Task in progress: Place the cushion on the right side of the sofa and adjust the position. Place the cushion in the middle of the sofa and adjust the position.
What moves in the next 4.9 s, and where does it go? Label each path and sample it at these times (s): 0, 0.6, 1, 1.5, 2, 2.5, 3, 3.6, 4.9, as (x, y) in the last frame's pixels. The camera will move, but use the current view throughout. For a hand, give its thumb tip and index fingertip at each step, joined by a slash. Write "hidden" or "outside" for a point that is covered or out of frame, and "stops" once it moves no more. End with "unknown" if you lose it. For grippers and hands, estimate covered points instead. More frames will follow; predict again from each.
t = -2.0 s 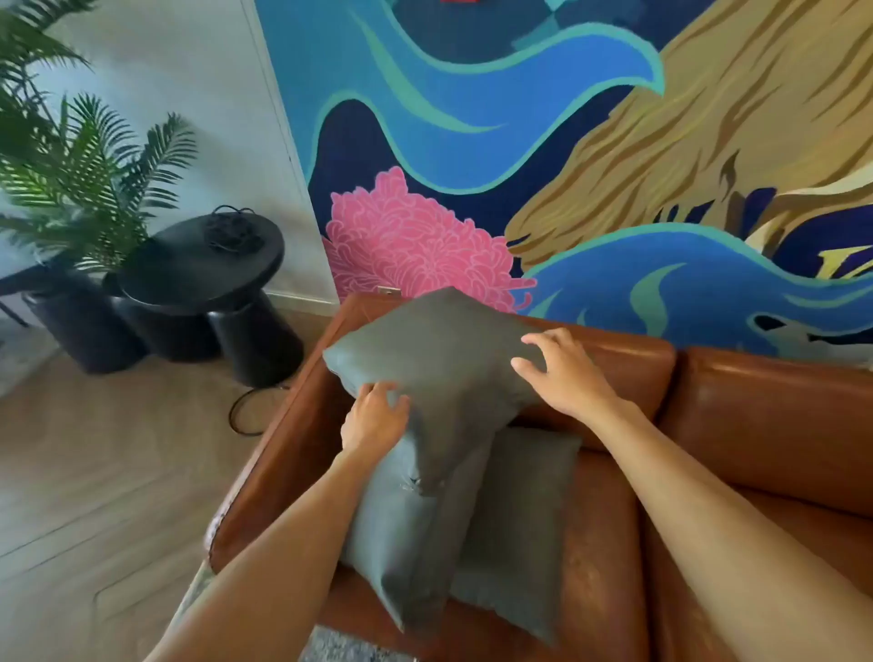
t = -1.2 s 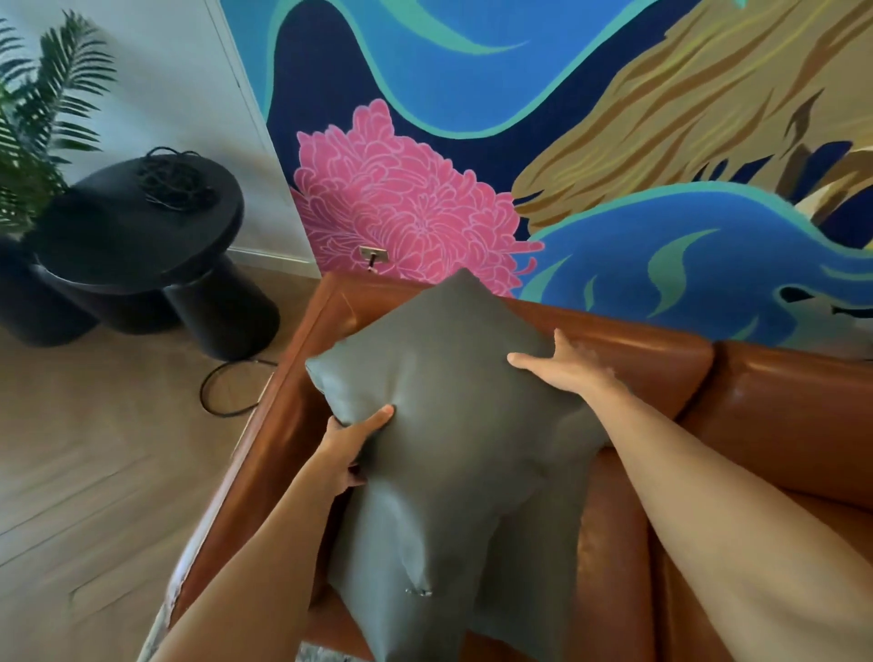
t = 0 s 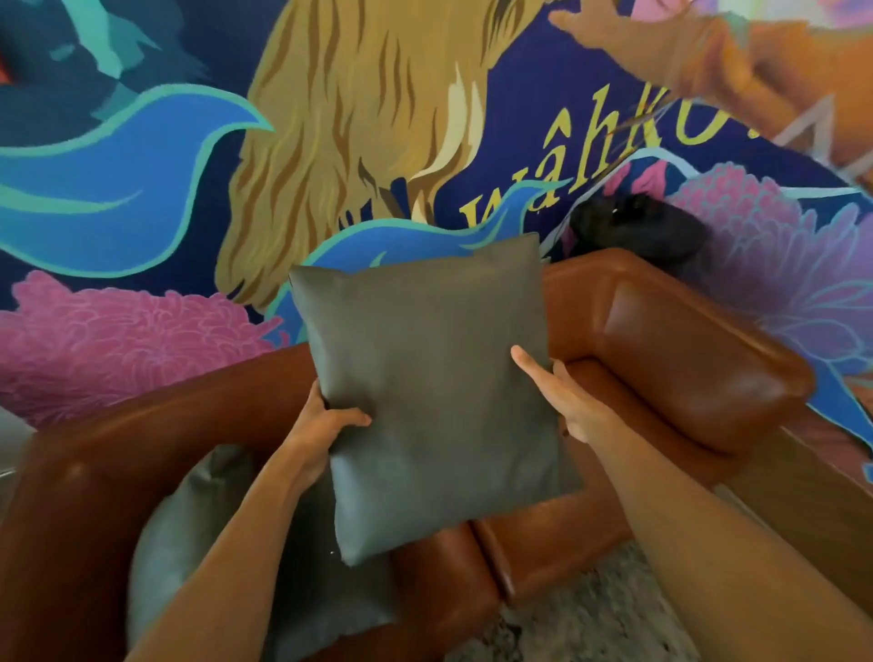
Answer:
gray square cushion: (436, 396) (572, 356) (608, 327) (586, 333) (564, 340) (559, 353) (570, 352) stops
left hand: (378, 424)/(353, 374) (548, 338)/(520, 319) (592, 311)/(552, 299) (598, 304)/(551, 299) (582, 316)/(545, 311) (573, 326)/(534, 327) (549, 354)/(524, 354) (470, 413)/(450, 409) outside
right hand: (511, 341)/(540, 351) (680, 308)/(683, 338) (716, 257)/(701, 302) (677, 257)/(661, 297) (645, 270)/(629, 296) (629, 275)/(614, 307) (601, 329)/(612, 336) (492, 389)/(490, 391) (140, 506)/(148, 491)

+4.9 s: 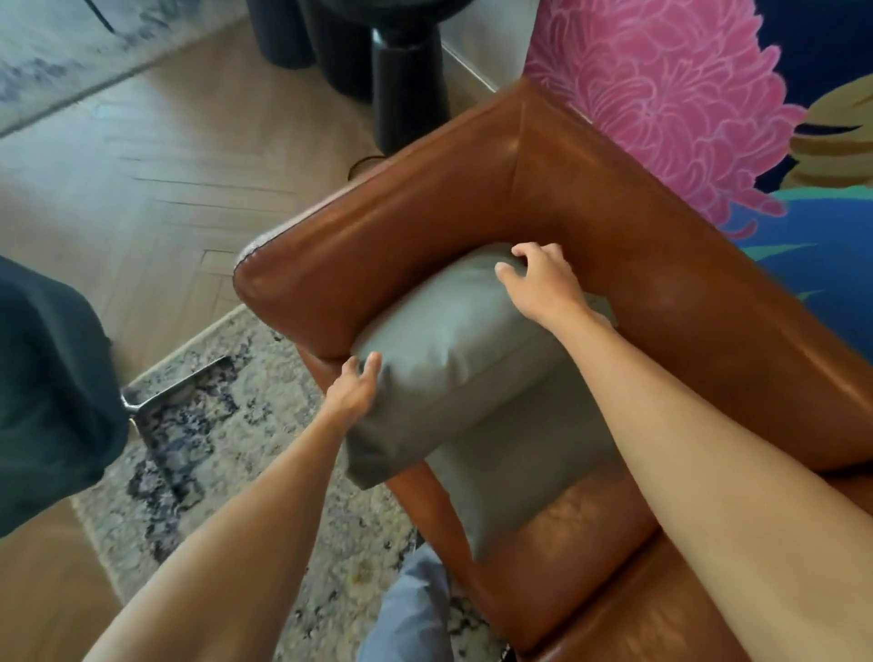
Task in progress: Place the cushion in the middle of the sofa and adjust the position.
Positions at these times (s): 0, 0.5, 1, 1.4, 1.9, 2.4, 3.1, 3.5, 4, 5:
gray square cushion: (457, 355) (458, 360) (487, 381) (588, 406) (753, 488) (749, 495) (737, 526) stops
gray square cushion: (525, 457) (525, 457) (525, 457) (525, 457) (525, 457) (525, 457) (525, 457) (525, 457) (527, 404) (574, 276)
left hand: (374, 351)/(354, 359) (381, 337)/(360, 375) (426, 376)/(410, 375) (540, 429)/(510, 377) (760, 527)/(710, 439) (766, 545)/(734, 475) (718, 540)/(720, 501) (541, 417)/(544, 387) (507, 371)/(476, 324) (510, 289)/(485, 250)
right hand: (499, 264)/(515, 252) (485, 282)/(541, 283) (550, 340)/(589, 328) (697, 460)/(721, 445) (861, 654)/outside outside (730, 607)/(707, 598) (597, 459)/(611, 463) (571, 427)/(594, 443) (589, 323)/(646, 310)

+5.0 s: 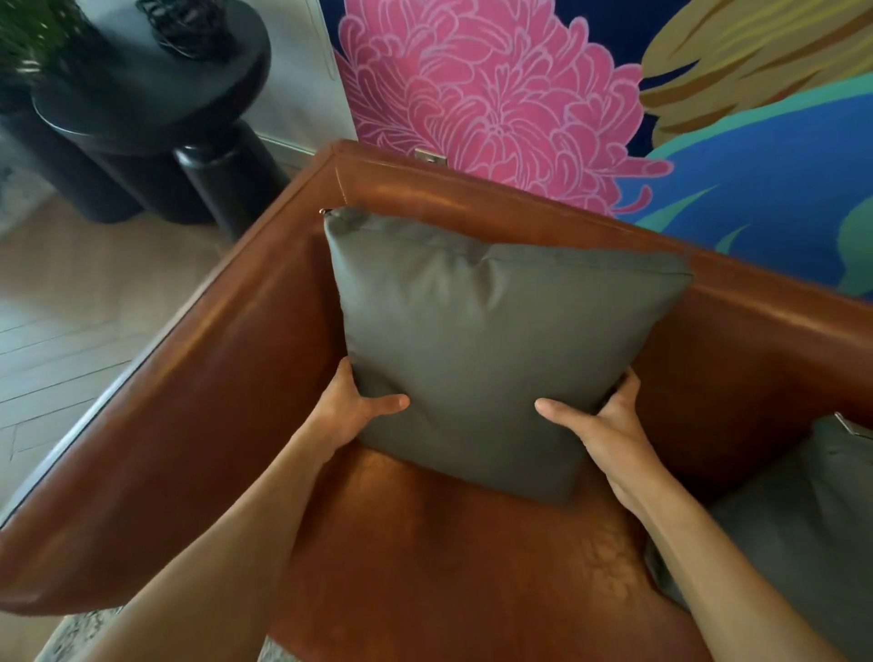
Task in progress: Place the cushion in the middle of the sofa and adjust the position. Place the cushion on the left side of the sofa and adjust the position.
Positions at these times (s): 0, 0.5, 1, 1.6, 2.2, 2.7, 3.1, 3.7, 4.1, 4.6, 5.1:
gray square cushion: (791, 539) (791, 539) (791, 539) (791, 539) (791, 539) (791, 539) (791, 539) (791, 539) (791, 539) (791, 539) (872, 554)
gray square cushion: (488, 352) (491, 354) (490, 344) (479, 346) (481, 354) (539, 351) (514, 373) (493, 363) (492, 374) (475, 380) (475, 380)
left hand: (416, 402)/(371, 354) (403, 415)/(353, 373) (414, 402)/(357, 386) (400, 382)/(352, 381) (378, 413)/(406, 435) (407, 389)/(401, 390) (399, 343)/(374, 313) (413, 352)/(354, 317) (417, 373)/(370, 349) (583, 549)/(534, 515) outside/(742, 516)
right hand: (537, 406)/(598, 353) (578, 353)/(682, 302) (419, 308)/(468, 241) (403, 311)/(448, 256) (404, 298)/(441, 248) (542, 307)/(592, 263) (581, 396)/(619, 346) (557, 393)/(616, 359) (567, 411)/(607, 386) (734, 440)/(726, 406) (845, 526)/outside

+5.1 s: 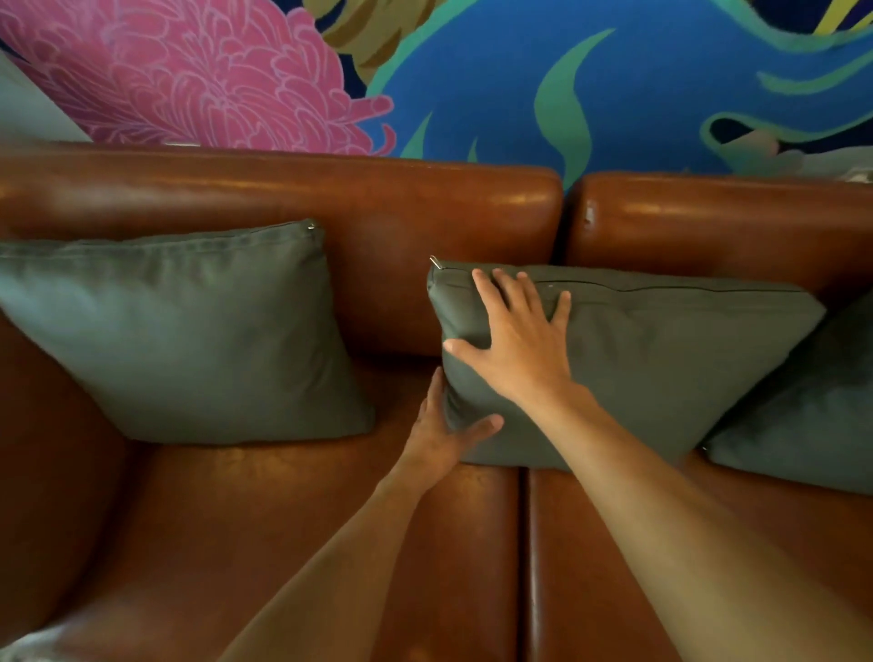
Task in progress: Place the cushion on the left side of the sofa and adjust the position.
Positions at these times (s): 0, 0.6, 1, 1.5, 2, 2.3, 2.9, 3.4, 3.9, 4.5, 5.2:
gray square cushion: (816, 410) (816, 410) (816, 410) (816, 410) (816, 410) (816, 410) (816, 410) (816, 410) (816, 410) (816, 410) outside
gray square cushion: (607, 366) (573, 359) (564, 366) (593, 372) (607, 371) (580, 371) (559, 368) (548, 365) (540, 366) (517, 357) (517, 357)
left hand: (508, 415)/(441, 366) (487, 394)/(416, 338) (488, 335)/(405, 299) (528, 316)/(445, 273) (541, 316)/(492, 259) (529, 332)/(488, 279) (470, 307)/(424, 292) (451, 304)/(408, 277) (395, 263)/(388, 270) (612, 275)/(605, 256) (807, 390)/(811, 388)
right hand: (448, 336)/(478, 266) (431, 305)/(432, 283) (660, 297)/(696, 267) (693, 308)/(745, 282) (720, 329)/(794, 287) (680, 324)/(720, 300) (709, 316)/(712, 313) (691, 318)/(706, 311) (728, 309)/(733, 320) outside outside

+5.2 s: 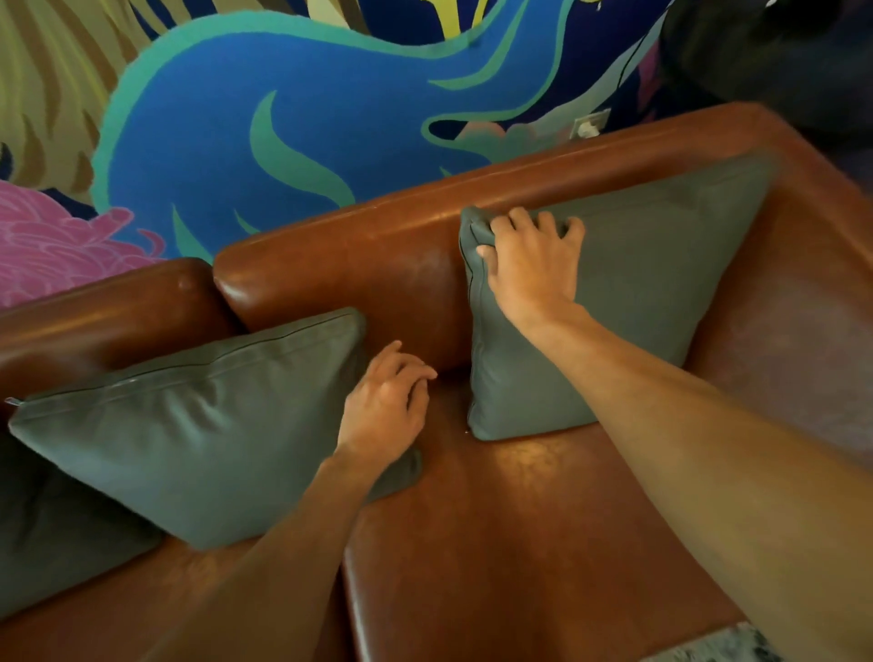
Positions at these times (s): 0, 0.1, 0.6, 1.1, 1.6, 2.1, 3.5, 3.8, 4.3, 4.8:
gray square cushion: (600, 300) (605, 303) (637, 275) (583, 287) (578, 321) (595, 304) (600, 303) (596, 309) (593, 313) (599, 310)
left hand: (418, 383)/(428, 377) (421, 398)/(433, 390) (435, 382)/(433, 397) (379, 279)/(378, 279) (436, 289)/(424, 281) (498, 285)/(436, 269) (530, 294)/(484, 307) (519, 296)/(475, 309) (497, 303)/(488, 300) (469, 302)/(440, 283)
right hand: (488, 246)/(506, 234) (495, 240)/(509, 236) (678, 119)/(677, 159) (801, 148)/(765, 170) (758, 243)/(741, 237) (731, 219)/(722, 217) (698, 241)/(730, 268) (694, 248)/(731, 274) (649, 296)/(691, 292) (600, 327)/(642, 286)

